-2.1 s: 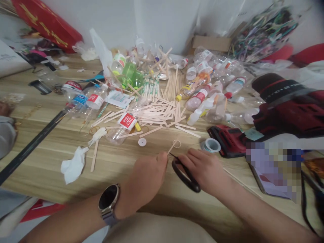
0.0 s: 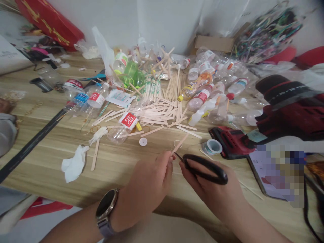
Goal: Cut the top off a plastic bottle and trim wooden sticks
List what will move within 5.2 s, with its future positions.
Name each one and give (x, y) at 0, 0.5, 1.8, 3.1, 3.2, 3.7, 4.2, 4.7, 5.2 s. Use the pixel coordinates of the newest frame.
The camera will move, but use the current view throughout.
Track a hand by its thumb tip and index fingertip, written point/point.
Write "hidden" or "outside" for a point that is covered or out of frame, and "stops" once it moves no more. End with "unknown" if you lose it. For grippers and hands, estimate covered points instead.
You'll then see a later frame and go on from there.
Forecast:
black scissors: (200, 169) (205, 182) (194, 160) (183, 153) (176, 153) (184, 175) (172, 166) stops
flat wooden popsicle stick: (175, 151) (178, 156) (171, 148) (165, 140) (163, 140) (160, 138) (180, 157) (162, 138) (160, 145)
left hand: (169, 159)/(171, 163) (167, 166)/(174, 164) (162, 156)/(168, 152) (160, 146)/(165, 142) (158, 144)/(162, 141) (159, 139)/(163, 148) (174, 155)/(173, 170) (160, 141)/(164, 150) (155, 145)/(161, 153)
right hand: (184, 163)/(187, 172) (182, 163)/(185, 188) (175, 155)/(176, 169) (167, 144)/(169, 159) (171, 145)/(172, 154) (175, 175)/(182, 184) (173, 153)/(171, 157) (174, 132)/(172, 135) unknown

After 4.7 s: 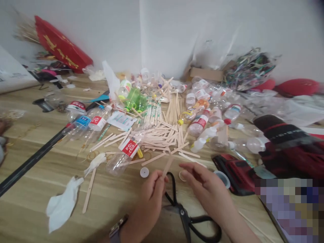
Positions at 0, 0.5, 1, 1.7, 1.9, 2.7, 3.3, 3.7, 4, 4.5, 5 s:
flat wooden popsicle stick: (166, 170) (160, 179) (160, 177) (159, 172) (164, 179) (167, 182) (168, 184) (169, 185) (164, 191) (168, 187) hidden
long thin bamboo skewer: hidden hidden hidden (207, 208) (214, 230) (216, 236) (214, 230) (216, 232) (237, 242) outside outside
left hand: (163, 175)/(167, 184) (159, 180)/(165, 188) (160, 177)/(164, 186) (162, 174)/(165, 181) (166, 180)/(169, 188) (168, 186)/(171, 188) (168, 196)/(172, 184) (169, 195)/(173, 184) (166, 188)/(170, 181) (157, 215)/(169, 174) (156, 171)/(161, 173)

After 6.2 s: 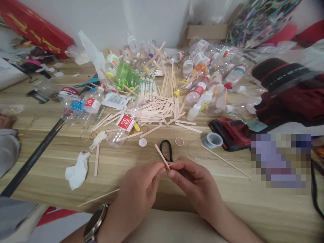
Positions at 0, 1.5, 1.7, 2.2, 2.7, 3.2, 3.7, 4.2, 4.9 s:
black scissors: (170, 159) (180, 165) (180, 165) (194, 169) (216, 170) (202, 169) (191, 169) (189, 170) (205, 156)
flat wooden popsicle stick: (164, 159) (153, 145) stops
long thin bamboo skewer: (124, 188) (114, 168) stops
flat wooden popsicle stick: (188, 128) (188, 128) (188, 128) (192, 129) (179, 143) (178, 171) (175, 172) (175, 172) (178, 172)
left hand: (159, 169)/(168, 174) (146, 145)/(147, 147) (147, 142)/(148, 144) (182, 126)/(181, 129) (172, 142)/(176, 141) (169, 181)/(172, 178) (171, 189)/(174, 182) (169, 189)/(173, 182) (175, 191)/(175, 190)
right hand: (167, 172)/(167, 173) (184, 169)/(179, 166) (184, 169)/(180, 166) (190, 174)/(185, 170) (203, 170)/(208, 177) (194, 172)/(195, 171) (187, 171)/(190, 168) (189, 170)/(190, 168) (196, 162)/(200, 155)

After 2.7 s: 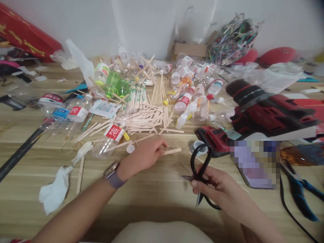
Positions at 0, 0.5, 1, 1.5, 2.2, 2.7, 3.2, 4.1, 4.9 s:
black scissors: (201, 178) (190, 177) (180, 177) (179, 178) (193, 164) (180, 176) (179, 177) (172, 178) (169, 184)
flat wooden popsicle stick: (168, 152) (167, 181) (164, 182) (163, 183) (167, 182) (164, 183) (163, 184) (161, 185) (154, 187)
left hand: (162, 151)/(165, 150) (159, 192)/(162, 189) (160, 201)/(164, 193) (158, 202)/(162, 193) (164, 203)/(165, 202) (165, 205)/(165, 202) (165, 205)/(165, 202) (154, 214)/(156, 209) (147, 209)/(150, 206)
right hand: (189, 179)/(194, 185) (183, 181)/(184, 179) (177, 180)/(179, 176) (178, 179)/(179, 177) (184, 170)/(187, 163) (176, 179)/(176, 173) (178, 178)/(176, 173) (187, 182)/(176, 178) (189, 192)/(175, 185)

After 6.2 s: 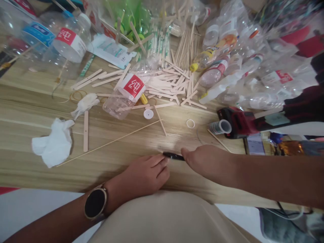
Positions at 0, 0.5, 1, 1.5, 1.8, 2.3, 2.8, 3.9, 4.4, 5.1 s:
black scissors: (179, 157) (178, 158) (199, 157) (192, 170) (217, 178) (216, 177) (195, 144) (201, 156) (188, 148) (189, 160)
flat wooden popsicle stick: (171, 159) (171, 160) (173, 150) (180, 147) (183, 145) (183, 138) (179, 132) (175, 133) (176, 136) (179, 138)
left hand: (165, 172)/(165, 170) (165, 174)/(165, 171) (168, 163)/(170, 156) unknown
right hand: (198, 162)/(187, 162) (200, 164)/(187, 160) (190, 157)/(189, 157) (207, 162)/(199, 168) (189, 155)/(191, 164) (189, 147)/(201, 172) (186, 143)/(191, 154) (182, 141)/(188, 156) (183, 146)/(193, 156) (188, 149)/(196, 155)

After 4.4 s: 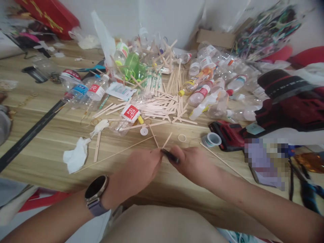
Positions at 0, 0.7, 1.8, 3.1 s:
black scissors: (171, 157) (171, 166) (199, 163) (194, 159)
flat wooden popsicle stick: (163, 147) (164, 149) (168, 144) (172, 149)
left hand: (157, 157)/(159, 163) (159, 158)/(162, 164) (166, 147)/(169, 157) (169, 155)/(169, 164)
right hand: (168, 155)/(175, 163) (170, 156)/(176, 162) (177, 155)/(186, 166) (175, 155)/(183, 166)

